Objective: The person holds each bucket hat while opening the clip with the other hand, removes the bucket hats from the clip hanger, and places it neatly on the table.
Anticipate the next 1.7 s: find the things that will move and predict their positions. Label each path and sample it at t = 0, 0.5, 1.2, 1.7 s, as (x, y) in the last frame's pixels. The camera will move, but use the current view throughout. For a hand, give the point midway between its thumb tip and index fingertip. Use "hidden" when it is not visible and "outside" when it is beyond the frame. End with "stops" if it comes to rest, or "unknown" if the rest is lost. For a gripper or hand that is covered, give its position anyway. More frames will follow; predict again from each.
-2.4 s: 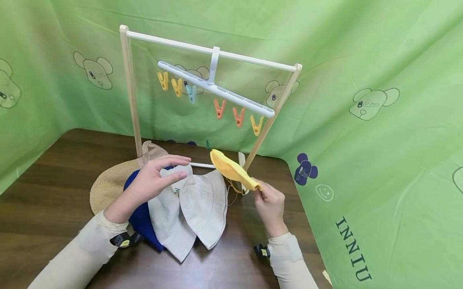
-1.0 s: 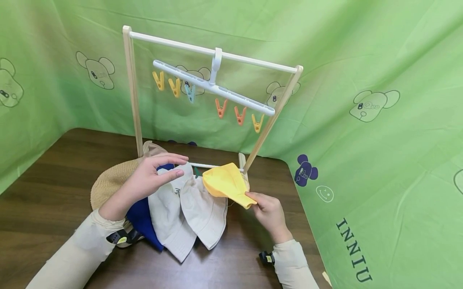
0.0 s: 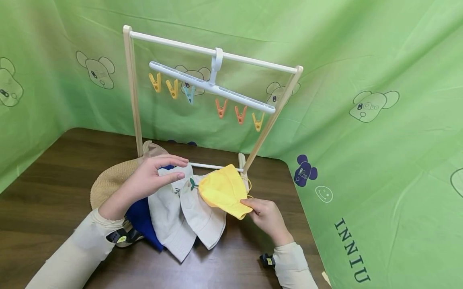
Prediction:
yellow bucket hat: (225, 191) (224, 194) (224, 199) (223, 201)
right hand: (256, 205) (254, 209) (252, 214) (250, 218)

